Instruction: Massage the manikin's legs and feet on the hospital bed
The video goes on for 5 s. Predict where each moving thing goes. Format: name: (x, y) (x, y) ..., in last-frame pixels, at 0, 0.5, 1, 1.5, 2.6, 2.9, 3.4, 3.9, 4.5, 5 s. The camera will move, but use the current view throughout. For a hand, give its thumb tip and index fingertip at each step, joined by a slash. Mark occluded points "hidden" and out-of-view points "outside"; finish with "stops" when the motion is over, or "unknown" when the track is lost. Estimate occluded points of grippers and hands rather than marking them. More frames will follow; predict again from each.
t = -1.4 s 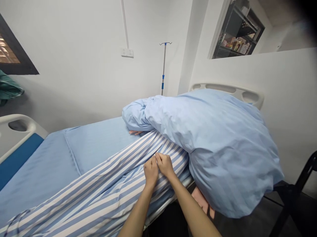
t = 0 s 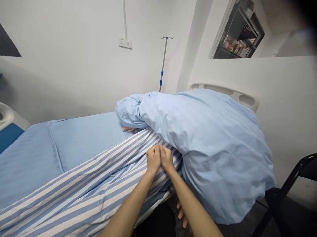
left hand: (157, 147)/(158, 156) (158, 150)/(162, 158) (160, 147)/(163, 155) (157, 150)/(162, 157) outside outside outside outside outside outside
right hand: (162, 146)/(161, 155) (161, 144)/(163, 152) (163, 144)/(163, 152) (158, 147)/(159, 156) (79, 176)/(86, 187) outside outside outside outside outside

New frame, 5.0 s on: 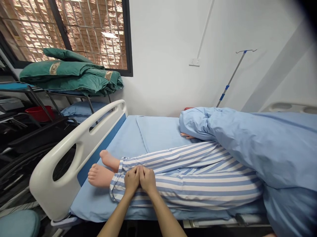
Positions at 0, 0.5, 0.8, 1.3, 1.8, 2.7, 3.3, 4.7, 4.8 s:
left hand: (139, 168)/(139, 173) (145, 165)/(147, 171) (144, 166)/(146, 172) (145, 162)/(147, 169) (147, 165)/(149, 170) (149, 165)/(152, 170) (151, 161)/(150, 169) (159, 165)/(160, 171) (157, 164)/(159, 171)
right hand: (142, 166)/(139, 174) (147, 165)/(143, 173) (146, 160)/(144, 169) (149, 163)/(144, 172) (149, 162)/(146, 171) (152, 164)/(149, 171) (154, 164)/(150, 173) (160, 163)/(157, 170) (160, 161)/(157, 169)

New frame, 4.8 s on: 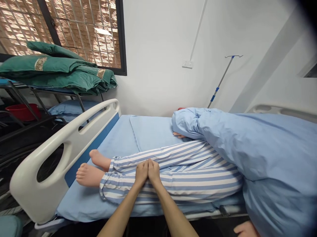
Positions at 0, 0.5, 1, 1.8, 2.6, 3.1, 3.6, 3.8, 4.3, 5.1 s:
left hand: (148, 163)/(150, 170) (147, 162)/(148, 170) (151, 164)/(153, 171) (154, 156)/(153, 165) (157, 159)/(157, 167) (161, 167)/(163, 174) (159, 166)/(162, 171) (164, 163)/(165, 169) (164, 165)/(165, 171) (166, 160)/(166, 167)
right hand: (151, 161)/(148, 168) (150, 163)/(148, 171) (154, 162)/(151, 170) (157, 163)/(156, 171) (160, 163)/(158, 171) (164, 164)/(161, 171) (163, 162)/(162, 170) (165, 163)/(161, 170) (167, 163)/(164, 169) (168, 162)/(164, 170)

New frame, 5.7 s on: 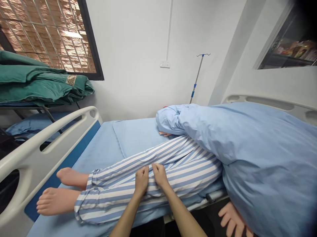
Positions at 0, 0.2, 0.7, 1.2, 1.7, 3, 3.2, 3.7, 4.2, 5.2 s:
left hand: (148, 167)/(148, 176) (150, 166)/(149, 175) (154, 169)/(154, 177) (155, 165)/(154, 174) (156, 166)/(156, 174) (160, 168)/(163, 177) (161, 169)/(164, 178) (156, 164)/(157, 174) (157, 168)/(158, 177) (172, 171)/(174, 180)
right hand: (153, 163)/(152, 173) (153, 166)/(153, 174) (155, 164)/(156, 172) (158, 163)/(158, 172) (158, 163)/(159, 171) (164, 160)/(165, 168) (164, 161)/(166, 169) (163, 163)/(163, 171) (171, 160)/(174, 168) (180, 156)/(183, 164)

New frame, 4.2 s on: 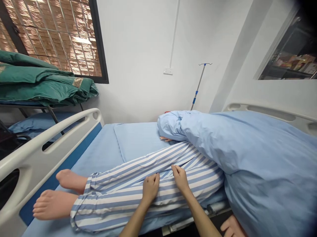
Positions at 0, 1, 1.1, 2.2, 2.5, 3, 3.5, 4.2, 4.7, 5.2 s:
left hand: (159, 175)/(159, 184) (173, 178)/(175, 188) (174, 178)/(175, 189) (181, 174)/(181, 182) (179, 163)/(179, 172) (186, 166)/(185, 172) (192, 162)/(191, 169) (196, 161)/(198, 171) (199, 159)/(202, 170) (201, 162)/(205, 169)
right hand: (173, 167)/(176, 176) (182, 163)/(185, 172) (184, 163)/(187, 171) (187, 161)/(190, 170) (191, 162)/(190, 170) (192, 159)/(194, 168) (196, 159)/(197, 167) (200, 156)/(202, 164) (201, 159)/(203, 166) (204, 158)/(206, 165)

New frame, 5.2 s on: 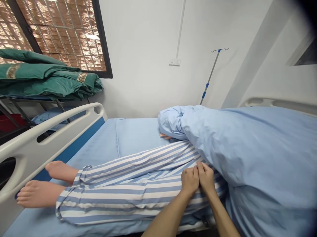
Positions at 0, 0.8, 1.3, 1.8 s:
left hand: (196, 166)/(201, 175) (129, 167)/(123, 178) (81, 169)/(80, 181) (89, 179)/(92, 185)
right hand: (199, 162)/(201, 171) (202, 165)/(201, 167) (199, 166)/(200, 170) (112, 162)/(118, 168)

